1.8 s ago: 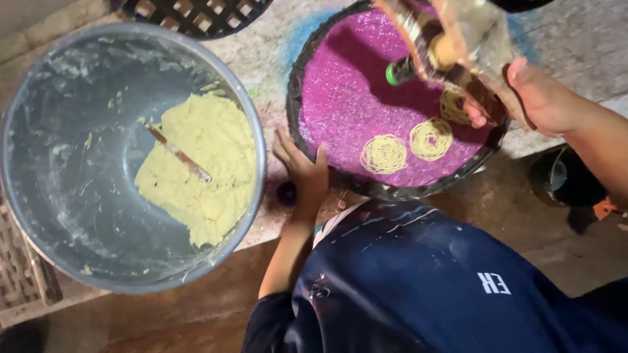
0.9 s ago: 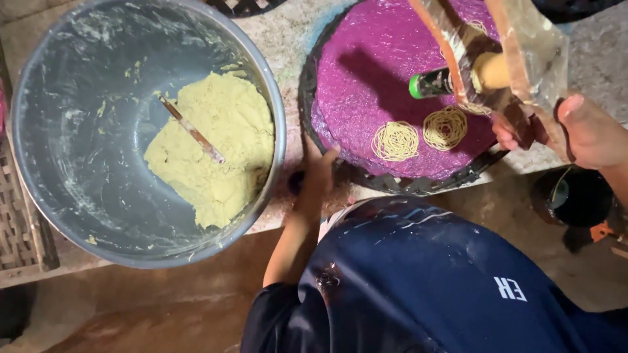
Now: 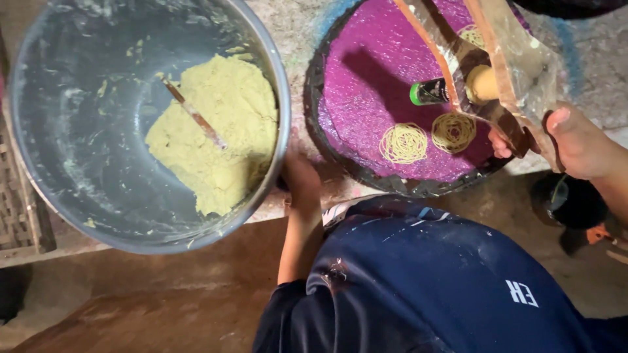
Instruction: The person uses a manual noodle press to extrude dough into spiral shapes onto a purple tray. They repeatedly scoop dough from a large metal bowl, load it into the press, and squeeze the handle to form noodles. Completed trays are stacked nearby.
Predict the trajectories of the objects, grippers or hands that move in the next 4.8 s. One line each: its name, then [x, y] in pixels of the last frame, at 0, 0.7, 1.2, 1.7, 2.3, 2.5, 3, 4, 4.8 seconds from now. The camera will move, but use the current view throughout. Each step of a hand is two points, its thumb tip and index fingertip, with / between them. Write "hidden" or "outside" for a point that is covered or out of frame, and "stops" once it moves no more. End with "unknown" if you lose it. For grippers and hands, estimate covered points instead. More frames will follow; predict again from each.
wooden noodle press: [486, 78] [469, 100] [415, 124] [392, 103] [387, 91] [399, 99] [395, 79] [450, 83] [451, 66]
round magenta plastic sheet: [412, 90] [436, 106] [444, 105] stops
black woven tray with thick rim: [412, 94] [438, 111] [442, 102] stops
large gray bowl: [149, 118] [137, 106] stops
left hand: [279, 144]/[279, 130] [352, 131]/[321, 99] [290, 75]/[342, 53] [288, 62]/[311, 69] [271, 44]/[304, 49] [288, 54]/[318, 59] [323, 52]/[358, 61] [365, 21]/[388, 36] [366, 8]/[386, 16]
right hand: [557, 113]/[497, 132] [528, 136]/[477, 153] [465, 122]/[458, 166] [433, 110]/[447, 126] [440, 101]/[450, 127] [447, 104]/[468, 132] [444, 96]/[436, 91] [501, 96]/[508, 129] [511, 82]/[513, 111]

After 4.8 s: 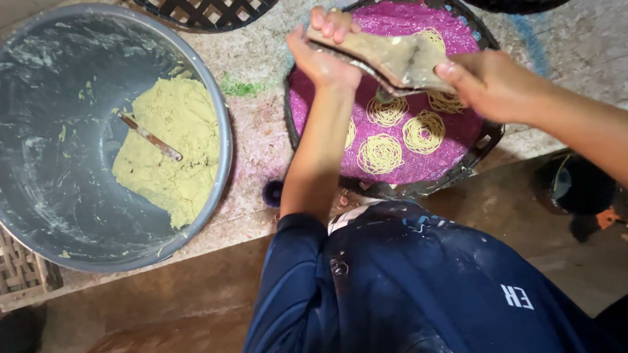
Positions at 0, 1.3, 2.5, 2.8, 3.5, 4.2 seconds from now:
wooden noodle press: [388, 61] [397, 34] [112, 207] [50, 199] [44, 216] [63, 201]
narrow dough spatula: [149, 136] [149, 136] [154, 127] [155, 124] [171, 144] [191, 167]
left hand: [299, 23]/[318, 27] [339, 122]/[328, 75] [136, 248]/[157, 225] [97, 203]/[45, 190] [79, 209]/[25, 208] [100, 195]/[11, 199]
right hand: [443, 66]/[457, 92] [447, 72]/[446, 46] [152, 115]/[113, 117] [159, 118]/[159, 109] [169, 158]/[174, 155] [220, 150]/[215, 145]

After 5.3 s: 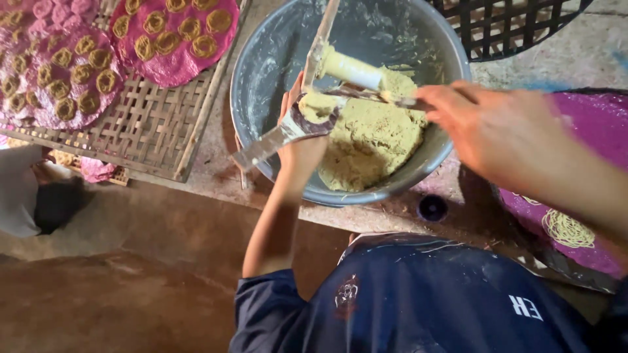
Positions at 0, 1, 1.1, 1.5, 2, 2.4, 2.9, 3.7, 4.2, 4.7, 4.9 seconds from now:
wooden noodle press: [314, 98] [348, 120] [350, 128] [349, 126] [313, 102] [300, 83] [511, 168] [588, 183] [622, 183] [551, 196] [562, 194]
round magenta plastic sheet: [584, 181] [584, 181] [584, 181] [584, 181] [584, 181] [584, 181] [584, 181] [584, 181] [536, 182] [573, 184] [573, 184]
black woven tray with thick rim: [581, 188] [581, 188] [581, 188] [581, 188] [581, 188] [581, 188] [581, 188] [581, 188] [539, 181] [576, 188] [576, 188]
narrow dough spatula: [378, 97] [379, 133] [424, 131] [417, 135] [359, 128] [363, 119] stops
left hand: [339, 106]/[308, 69] [361, 136]/[341, 90] [364, 148]/[355, 105] [365, 145]/[354, 108] [321, 122]/[281, 77] [313, 120]/[311, 87] [467, 198]/[467, 165] [492, 162]/[512, 107] [442, 179]/[438, 162] [464, 110]/[521, 103] [488, 114]/[540, 102]
right hand: [436, 116]/[426, 101] [405, 138]/[397, 127] [405, 148]/[390, 131] [397, 147]/[386, 131] [376, 142]/[363, 122] [388, 120]/[379, 83] [603, 160]/[605, 99] outside/[566, 218] outside/[591, 215] [606, 235]/[540, 255] [617, 226]/[559, 246]

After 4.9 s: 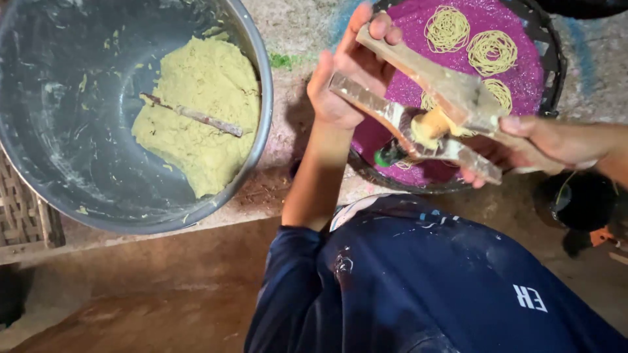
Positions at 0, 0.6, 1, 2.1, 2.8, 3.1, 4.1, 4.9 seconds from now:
wooden noodle press: [432, 113] [401, 102] [393, 95] [397, 62] [428, 73] [429, 42] [420, 28] [427, 4]
left hand: [315, 57]/[365, 17] [301, 56]/[312, 46] [286, 47]/[301, 39] [328, 54]/[369, 68] [297, 8]/outside outside outside [380, 41]/[384, 25]
right hand: [495, 119]/[455, 153] [448, 107]/[451, 150] [445, 104]/[450, 150] [449, 80]/[447, 111] [480, 76]/[463, 122] [476, 52]/[481, 98] [476, 36]/[486, 84] [475, 27]/[481, 56]

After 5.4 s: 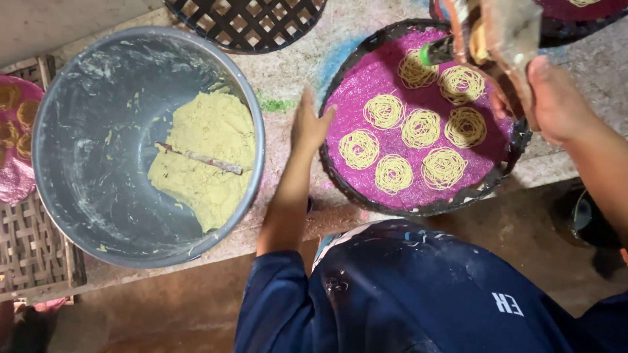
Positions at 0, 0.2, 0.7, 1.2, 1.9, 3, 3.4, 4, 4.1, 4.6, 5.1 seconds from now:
wooden noodle press: [491, 41] [513, 45] [423, 91] [359, 123] [353, 109] [350, 85] [310, 63] [280, 74] [281, 74] [259, 75] [259, 75]
left hand: [334, 107]/[311, 84] [337, 127]/[325, 111] [320, 112]/[308, 81] [266, 95]/[290, 101] [255, 83]/[280, 89] [324, 155]/[315, 126] [292, 190]/[294, 166] [302, 195]/[309, 176] [309, 191]/[316, 171] [325, 166]/[330, 146] [302, 128]/[301, 102]
right hand: [538, 52]/[492, 82] [564, 68]/[505, 90] [476, 101]/[453, 131] [397, 124]/[416, 148] [397, 109]/[416, 132] [392, 98]/[403, 114] [334, 80]/[354, 63] [302, 71]/[301, 58] [303, 68]/[301, 58] [550, 139]/[568, 128] [515, 93]/[522, 81]

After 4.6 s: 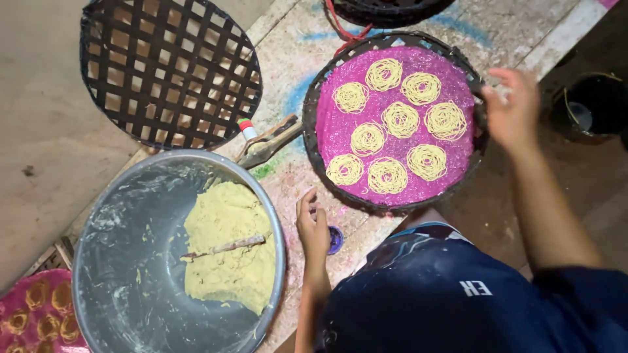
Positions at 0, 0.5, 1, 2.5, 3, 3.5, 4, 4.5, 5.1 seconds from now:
round magenta plastic sheet: [394, 124] [394, 124] [394, 124] [391, 145] [399, 156] [430, 126] [434, 59] outside outside
round black lattice tray: hidden hidden hidden [601, 21] [548, 62] [474, 137] [462, 61] outside outside
left hand: [318, 209]/[313, 190] [279, 190]/[267, 171] [317, 249]/[307, 238] [466, 128]/[458, 112] [437, 126]/[432, 120] [506, 109]/[502, 102] [538, 103]/[536, 87] [426, 172]/[419, 163] [417, 77]/[401, 73]
right hand: [482, 90]/[488, 74] [430, 72]/[429, 61] [262, 76]/[256, 68] outside outside [519, 109]/[499, 93] [509, 55]/[489, 33] outside [482, 1]/outside

